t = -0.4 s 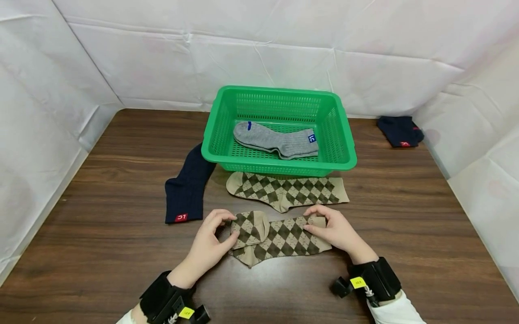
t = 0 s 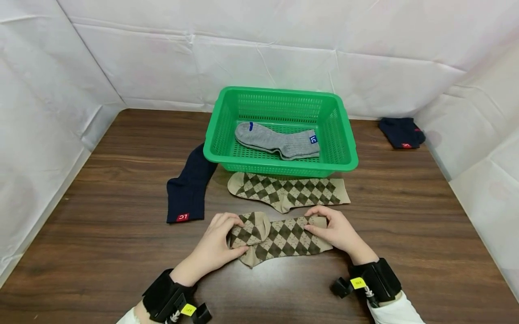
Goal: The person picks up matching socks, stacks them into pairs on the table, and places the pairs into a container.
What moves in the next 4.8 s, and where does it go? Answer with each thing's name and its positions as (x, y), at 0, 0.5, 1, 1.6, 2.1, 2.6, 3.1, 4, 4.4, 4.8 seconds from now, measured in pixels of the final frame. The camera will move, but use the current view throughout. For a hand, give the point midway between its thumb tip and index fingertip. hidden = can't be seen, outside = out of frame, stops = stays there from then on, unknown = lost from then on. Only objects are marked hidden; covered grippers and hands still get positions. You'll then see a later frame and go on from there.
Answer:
beige argyle sock: (273, 239) (272, 239) (277, 235) (287, 234) (291, 233) (291, 230) (290, 229) (290, 231) (290, 219) (292, 203)
left hand: (244, 238) (227, 216) (217, 205) (227, 215) (226, 217) (223, 212) (227, 220) (228, 212) (222, 206) (224, 203)
right hand: (304, 223) (309, 221) (319, 222) (329, 218) (336, 216) (341, 212) (348, 221) (351, 231) (349, 209) (358, 196)

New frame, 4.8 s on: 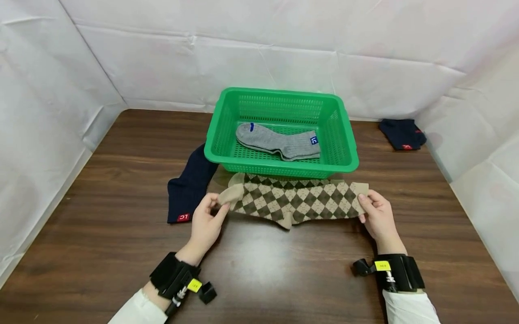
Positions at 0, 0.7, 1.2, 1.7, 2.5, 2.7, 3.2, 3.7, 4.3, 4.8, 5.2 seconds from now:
beige argyle sock: (293, 203) (291, 192) stops
left hand: (224, 204) (225, 185) (225, 182) (227, 182) (229, 183) (230, 183) (226, 178) (229, 179) (236, 183) (248, 195) (247, 196)
right hand: (359, 197) (354, 184) (348, 183) (344, 188) (348, 187) (349, 188) (353, 186) (350, 188) (352, 186) (338, 194) (338, 196)

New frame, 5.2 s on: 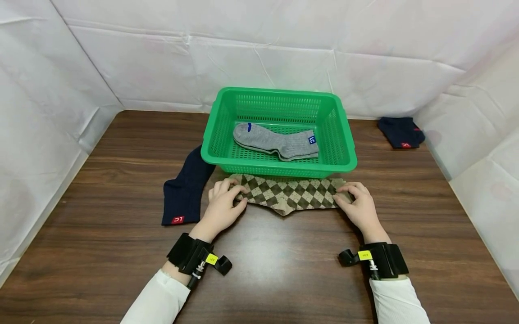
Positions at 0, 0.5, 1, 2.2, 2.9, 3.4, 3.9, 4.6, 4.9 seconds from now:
beige argyle sock: (287, 194) (286, 204) (287, 204) (287, 203) (286, 204) stops
left hand: (245, 197) (229, 192) (229, 186) (227, 184) (230, 188) (231, 190) (235, 193) (234, 185) (236, 186)
right hand: (337, 196) (341, 195) (344, 189) (348, 186) (339, 182) (327, 195) (334, 192) (329, 195) (328, 195)

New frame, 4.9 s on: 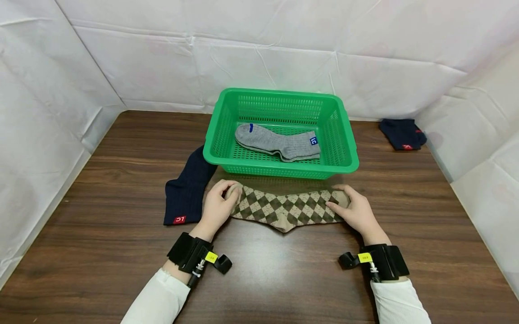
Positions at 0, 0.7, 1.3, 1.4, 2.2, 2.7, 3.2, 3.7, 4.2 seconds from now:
left hand: (238, 187) (235, 193) (234, 196) (235, 195) (234, 198) (235, 194) (233, 188) (231, 189) (230, 191)
right hand: (330, 196) (330, 196) (337, 191) (337, 191) (340, 196) (344, 200) (345, 193) (348, 188) (354, 186)

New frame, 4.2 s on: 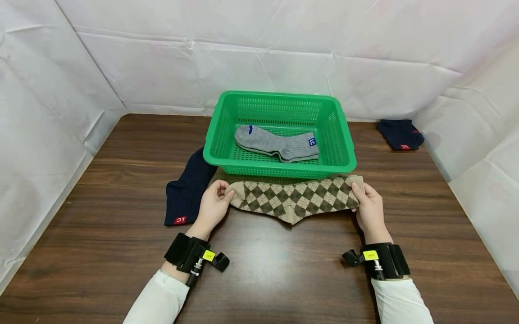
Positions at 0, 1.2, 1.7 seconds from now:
beige argyle sock: (293, 200) (287, 205) (288, 184)
left hand: (231, 191) (220, 190) (211, 164)
right hand: (353, 184) (347, 194) (364, 171)

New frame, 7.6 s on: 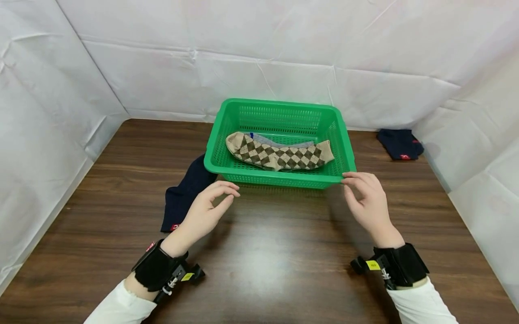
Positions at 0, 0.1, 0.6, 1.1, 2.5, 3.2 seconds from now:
left hand: (235, 197) (236, 201) (238, 207) stops
right hand: (344, 182) (344, 188) (348, 209) (349, 216) (371, 187) (382, 157)

